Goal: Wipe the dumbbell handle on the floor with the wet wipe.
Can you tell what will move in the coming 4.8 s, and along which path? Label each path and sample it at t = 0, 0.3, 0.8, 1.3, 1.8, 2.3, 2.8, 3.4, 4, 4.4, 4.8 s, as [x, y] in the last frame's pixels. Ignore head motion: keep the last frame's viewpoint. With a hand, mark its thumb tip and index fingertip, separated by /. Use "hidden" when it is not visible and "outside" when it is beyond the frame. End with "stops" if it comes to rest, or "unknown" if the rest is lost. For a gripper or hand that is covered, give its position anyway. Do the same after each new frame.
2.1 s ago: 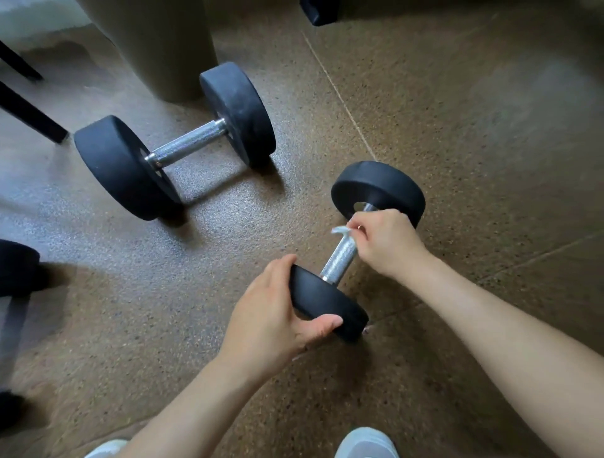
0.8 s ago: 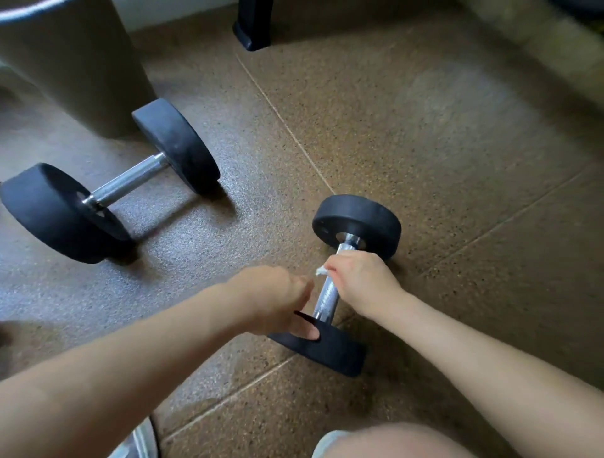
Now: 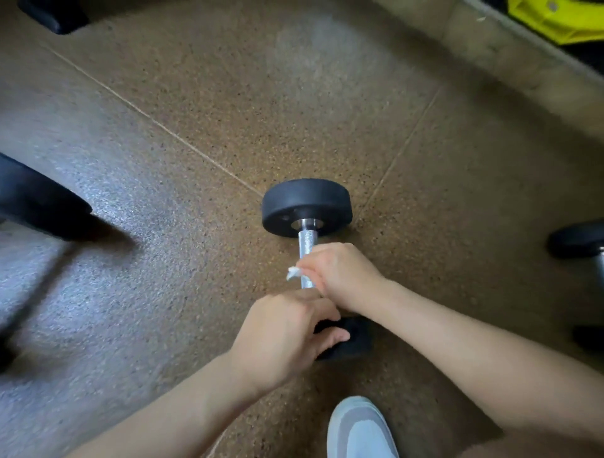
white wet wipe: [294, 273] [314, 287] [312, 234] [311, 284] [323, 276] [346, 275] [140, 117] outside outside outside outside
medium black dumbbell: [309, 268] [314, 266] [319, 266] [318, 268] [323, 267] [317, 263] [211, 264] stops
large black dumbbell: [28, 203] [28, 203] [28, 203] [28, 203] [28, 203] [28, 203] [28, 203] [28, 203] outside [10, 267] [18, 278]
left hand: [348, 334]/[337, 322] [352, 334]/[358, 324] [355, 345]/[363, 326] [360, 349]/[367, 329] [384, 344]/[386, 316] [360, 344]/[380, 317] [146, 284]/[179, 250] outside outside outside outside
right hand: [299, 272]/[298, 274] [313, 280]/[309, 281] [317, 231]/[321, 238] [310, 272]/[317, 275] [329, 266]/[324, 271] [342, 263]/[337, 266] [160, 109]/[140, 117] outside outside outside outside

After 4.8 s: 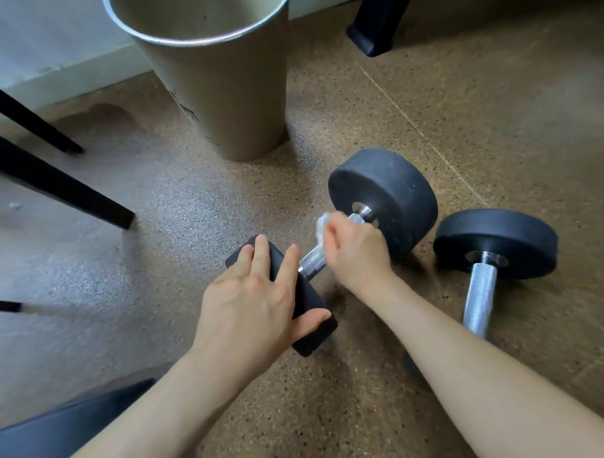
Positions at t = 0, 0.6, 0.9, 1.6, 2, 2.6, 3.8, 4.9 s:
white wet wipe: [323, 227] [342, 220] [355, 225] [352, 270] [376, 246] [363, 261] [384, 270] [395, 328]
large black dumbbell: [327, 247] [329, 251] [340, 260] [371, 280] [367, 282] [368, 283] [382, 297] [438, 348]
left hand: [320, 309]/[276, 261] [317, 304]/[274, 262] [319, 319]/[294, 284] [370, 359]/[315, 253] [362, 351]/[300, 282] [367, 355]/[314, 292] [387, 395]/[318, 325] [458, 441]/[381, 378]
right hand: [323, 231]/[327, 238] [349, 229]/[350, 229] [357, 228]/[359, 230] [365, 275]/[364, 277] [383, 252]/[382, 256] [376, 272]/[374, 266] [394, 269]/[389, 261] [414, 332]/[410, 324]

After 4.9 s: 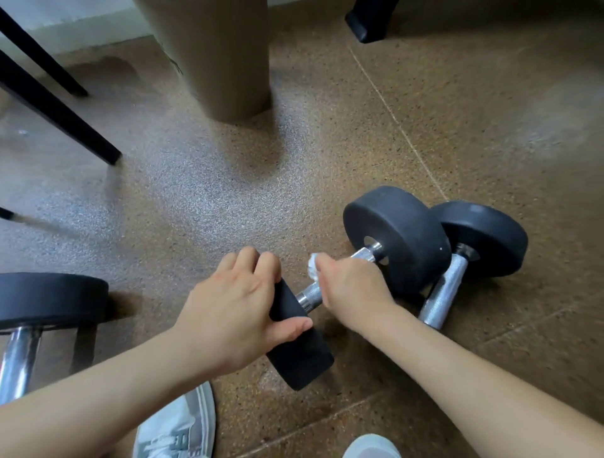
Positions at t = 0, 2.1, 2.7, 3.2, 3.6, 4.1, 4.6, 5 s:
white wet wipe: [313, 266] [337, 278] [334, 305] [369, 281] [383, 281] [384, 290] [404, 311] [416, 313]
large black dumbbell: [337, 279] [346, 292] [364, 311] [359, 308] [355, 301] [355, 301] [369, 327] [396, 353]
left hand: [312, 328]/[271, 283] [351, 318]/[334, 261] [348, 396]/[330, 285] [338, 396]/[323, 276] [378, 300]/[370, 286] [389, 290]/[375, 284] [414, 303]/[414, 301] [410, 315]/[405, 313]
right hand: [329, 272]/[326, 264] [338, 317]/[343, 292] [346, 324]/[353, 320] [380, 283]/[383, 289] [368, 295]/[360, 291] [421, 329]/[421, 292] [320, 429]/[343, 362] outside/[370, 411]

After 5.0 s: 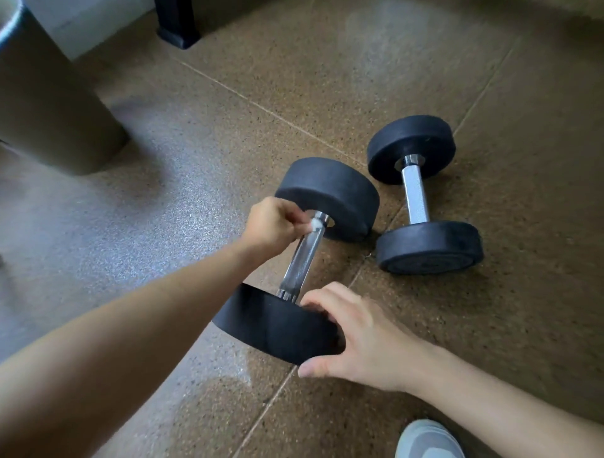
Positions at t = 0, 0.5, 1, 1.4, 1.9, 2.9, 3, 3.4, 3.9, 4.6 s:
white wet wipe: [315, 225] [324, 252] [309, 284] [318, 261] [312, 285] [298, 227] [291, 255] [292, 251] [294, 246] hidden
left hand: [313, 229]/[307, 229] [325, 252]/[309, 248] [299, 288]/[292, 284] [293, 284]/[291, 275] [315, 331]/[290, 277] [291, 321]/[269, 265] [293, 325]/[260, 261] [305, 333]/[264, 260] [303, 329]/[265, 282] [287, 319]/[247, 281]
right hand: [297, 367]/[298, 305] [329, 255]/[321, 227] [317, 289]/[313, 283] [320, 247]/[318, 251] [313, 286]/[302, 277] [309, 228]/[303, 237] [299, 242]/[292, 253] [292, 256]/[276, 264] [304, 239]/[289, 242] [290, 262]/[273, 266]

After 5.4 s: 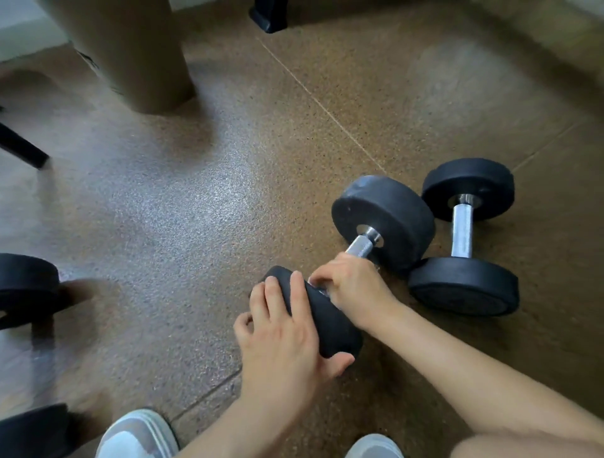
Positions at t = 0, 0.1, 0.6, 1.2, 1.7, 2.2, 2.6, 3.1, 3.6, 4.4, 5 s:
white wet wipe: hidden [319, 281] [422, 185] outside outside outside outside outside outside outside outside
large black dumbbell: [344, 268] [351, 267] [363, 255] [363, 255] [363, 255] hidden hidden hidden hidden hidden hidden
left hand: [358, 377]/[292, 291] [361, 391]/[304, 296] [431, 162]/[405, 200] [579, 131]/[570, 105] outside outside outside outside outside outside outside
right hand: [328, 286]/[316, 287] [325, 274]/[317, 274] [431, 204]/[419, 188] outside/[590, 129] outside outside outside outside outside outside outside

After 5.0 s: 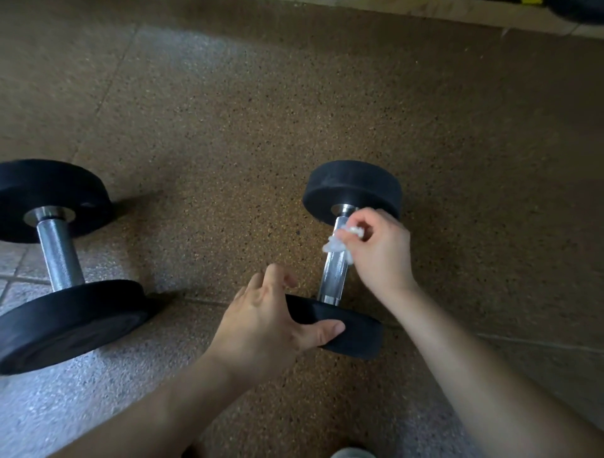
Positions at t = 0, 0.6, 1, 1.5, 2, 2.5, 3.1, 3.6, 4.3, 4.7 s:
white wet wipe: [341, 242] [339, 231] [330, 257] [348, 239] [352, 248] [360, 250] [373, 245] [377, 278] [391, 286] [400, 246]
small black dumbbell: [336, 261] [340, 260] [345, 260] [354, 264] [363, 265] [372, 267] [383, 271] [391, 270] [410, 276] [419, 280]
left hand: [342, 326]/[298, 279] [350, 322]/[303, 273] [358, 334]/[327, 295] [342, 337]/[353, 306] [345, 341]/[366, 310] [369, 351]/[391, 321] [368, 351]/[406, 331] [370, 354]/[417, 335] [419, 363]/[447, 333] [422, 370]/[452, 339]
right hand: [337, 234]/[344, 232] [345, 227]/[339, 223] [339, 251]/[336, 259] [362, 237]/[356, 240] [369, 257]/[356, 250] [377, 255]/[366, 254] [390, 244]/[382, 241] [400, 276]/[386, 269] [407, 275]/[393, 271] [418, 253]/[402, 240]

